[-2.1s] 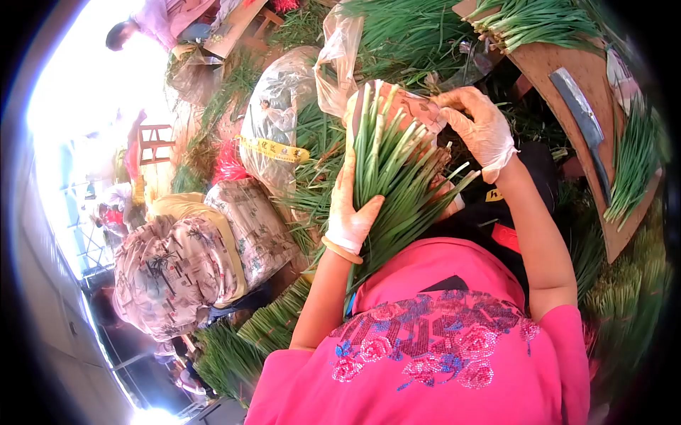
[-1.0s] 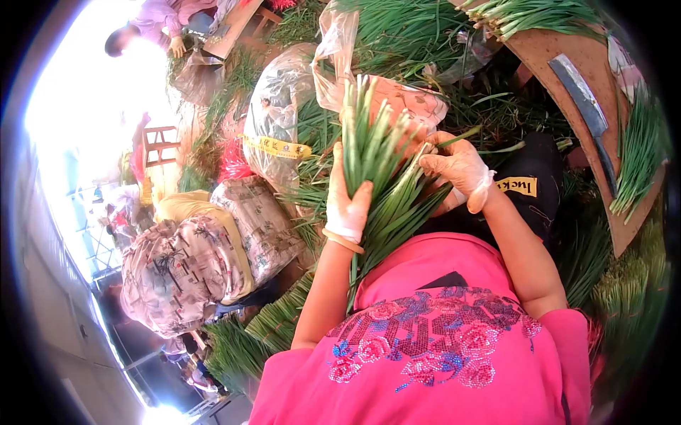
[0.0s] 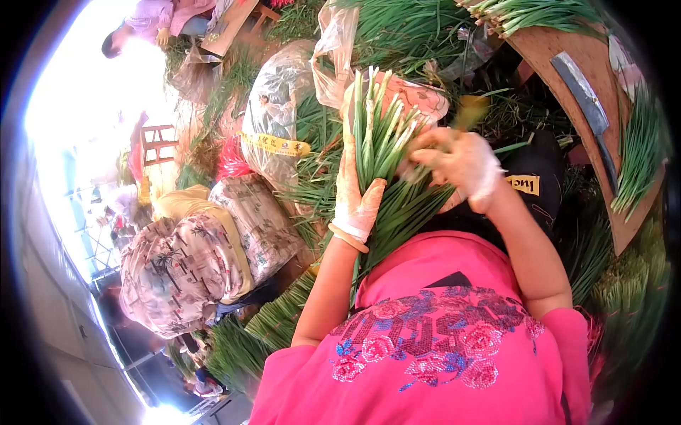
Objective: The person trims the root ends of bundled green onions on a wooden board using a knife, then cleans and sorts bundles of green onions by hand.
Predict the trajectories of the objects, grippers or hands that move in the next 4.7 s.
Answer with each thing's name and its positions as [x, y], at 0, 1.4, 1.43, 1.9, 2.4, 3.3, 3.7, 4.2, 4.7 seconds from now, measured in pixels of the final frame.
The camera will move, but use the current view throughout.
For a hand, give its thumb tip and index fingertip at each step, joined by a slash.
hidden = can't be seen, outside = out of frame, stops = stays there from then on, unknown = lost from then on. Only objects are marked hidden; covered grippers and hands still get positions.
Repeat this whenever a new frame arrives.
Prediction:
left hand: [380, 181]/[352, 138] [373, 180]/[348, 138] [374, 179]/[349, 138] [386, 199]/[341, 146] [365, 185]/[342, 144] [378, 190]/[346, 141] [388, 192]/[350, 144] [387, 187]/[347, 144] [373, 183]/[347, 146]
right hand: [426, 163]/[419, 153] [528, 80]/[516, 89] [518, 87]/[508, 93] [398, 184]/[400, 183] [449, 105]/[443, 93] [423, 174]/[427, 160] [401, 166]/[401, 166] [639, 149]/[636, 139] [444, 175]/[437, 161]

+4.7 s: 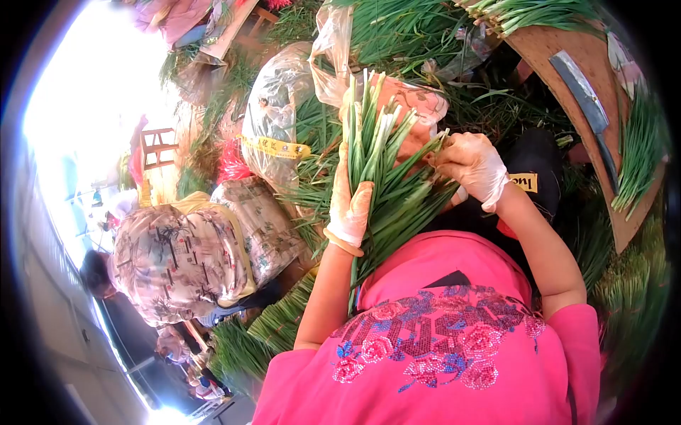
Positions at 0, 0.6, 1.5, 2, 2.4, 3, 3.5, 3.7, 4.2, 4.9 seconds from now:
bunch of green onions: [385, 178] [387, 177] [391, 174] [382, 175] [389, 173] [395, 169] [398, 171] [398, 169] [394, 171] [397, 162]
left hand: [371, 182]/[345, 146] [376, 180]/[347, 143] [381, 186]/[346, 138] [381, 187]/[347, 141] [383, 184]/[349, 140] [400, 194]/[354, 137] [405, 196]/[360, 135] [398, 192]/[354, 135] [398, 190]/[352, 135] [402, 193]/[358, 135]
right hand: [441, 173]/[434, 160] [440, 183]/[430, 162] [490, 92]/[485, 106] [403, 171]/[406, 162] [492, 138]/[489, 131] [579, 91]/[564, 96] [428, 144]/[425, 138] [493, 90]/[480, 88] [424, 149]/[409, 146] [407, 121]/[390, 91]

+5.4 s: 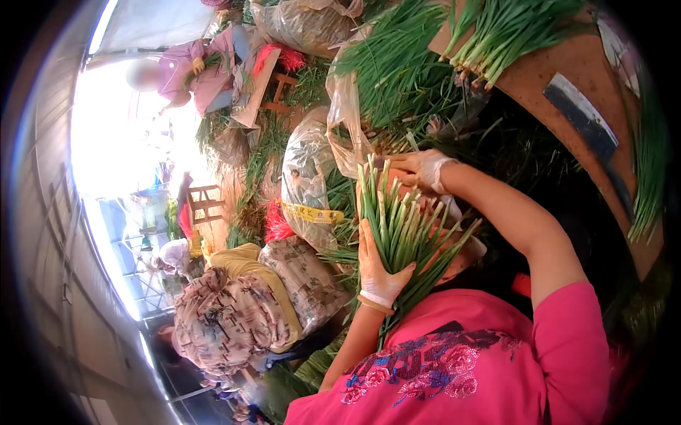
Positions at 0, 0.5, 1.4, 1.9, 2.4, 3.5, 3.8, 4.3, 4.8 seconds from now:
bunch of green onions: [402, 236] [397, 267] [416, 256] [424, 255] [437, 254] [459, 263] [443, 259] [438, 268] [427, 269]
left hand: [413, 264]/[364, 220] [378, 266]/[341, 217] [427, 295]/[380, 239] [425, 212]/[432, 213] [407, 188]/[428, 179] [498, 237]/[516, 223] [470, 188]/[490, 178] [486, 216]/[496, 198] [461, 206]/[473, 183]
right hand: [406, 183]/[385, 169] [367, 184]/[367, 188] [441, 219]/[427, 203] [479, 188]/[458, 184] [486, 184]/[461, 179] [571, 190]/[543, 172] [511, 201]/[502, 171] [508, 177]/[489, 153] [450, 176]/[440, 145]

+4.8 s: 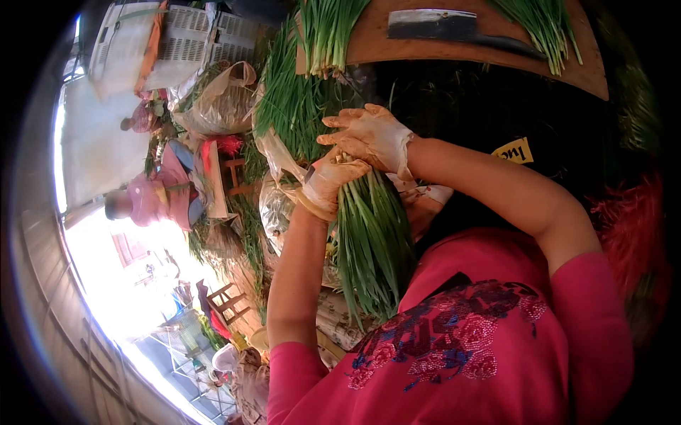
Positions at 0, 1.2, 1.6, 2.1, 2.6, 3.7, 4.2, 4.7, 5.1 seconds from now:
bunch of green onions: [372, 234] [369, 241] [348, 247] [350, 246] [354, 242] [346, 243] [238, 166] [348, 190] [348, 197]
left hand: [360, 167]/[366, 145] [353, 164]/[360, 143] [329, 172]/[347, 158] [336, 173]/[351, 151] [341, 169]/[355, 156] [298, 170]/[305, 152] [161, 242]/[163, 225] [305, 280]/[306, 266] [305, 279]/[307, 265]
right hand: [343, 153]/[323, 138] [325, 158]/[311, 137] [369, 224]/[352, 218] [368, 225]/[361, 224] [386, 169]/[375, 157] [429, 188]/[392, 168] [307, 137]/[261, 135] [361, 201]/[345, 200] [358, 209]/[354, 200]

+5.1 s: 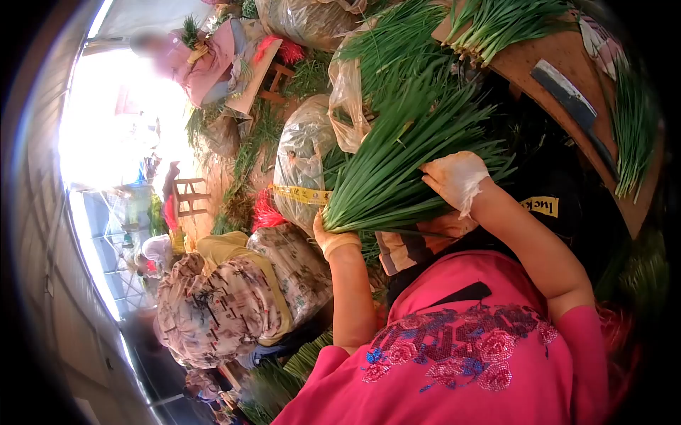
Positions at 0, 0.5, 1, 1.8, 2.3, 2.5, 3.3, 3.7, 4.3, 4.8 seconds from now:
bunch of green onions: [404, 165] [406, 166] [405, 169] [406, 167] [404, 164] [402, 164] [412, 170] [414, 178] [409, 187] [411, 185]
left hand: [316, 214]/[323, 202] [314, 211]/[321, 199] [311, 210]/[315, 197] [316, 208]/[325, 196] [314, 210]/[322, 196] [313, 210]/[322, 197] [310, 209]/[313, 195] [304, 205]/[303, 191] [299, 204]/[299, 185] [297, 207]/[294, 187]
right hand: [430, 181]/[426, 172] [409, 220]/[419, 219] [441, 153]/[452, 136] [436, 158]/[446, 150] [441, 187]/[442, 181] [447, 194]/[441, 183] [482, 223]/[483, 209] [514, 132]/[497, 115] [469, 197]/[467, 195] [467, 223]/[467, 221]

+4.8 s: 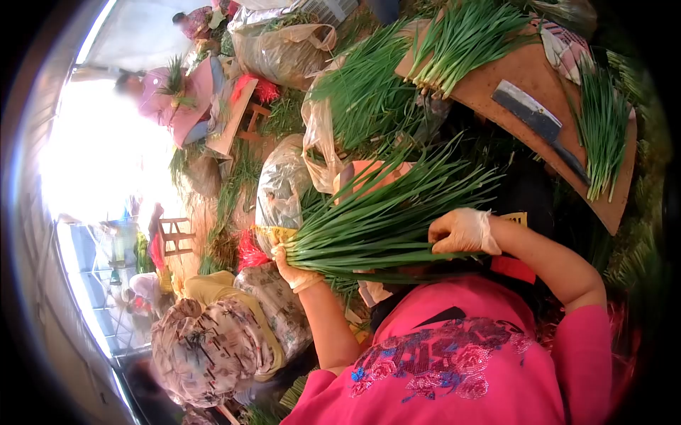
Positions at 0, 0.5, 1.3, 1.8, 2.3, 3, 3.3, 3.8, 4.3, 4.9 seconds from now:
bunch of green onions: [383, 221] [386, 226] [385, 234] [379, 237] [373, 213] stops
left hand: [278, 250]/[273, 231] [277, 255]/[288, 234] [276, 255]/[278, 234] [273, 253]/[274, 231] [295, 262]/[304, 249] [307, 272]/[315, 261] [301, 274]/[310, 262] [302, 271]/[309, 259] [296, 269]/[302, 259] [294, 269]/[302, 256]
right hand: [435, 253]/[436, 251] [508, 208]/[504, 211] [506, 191]/[495, 195] [441, 258]/[441, 261] [504, 203]/[504, 196] [494, 200]/[484, 189] [441, 252]/[428, 231] [488, 248]/[486, 257] [427, 231]/[441, 222] [406, 234]/[407, 228]

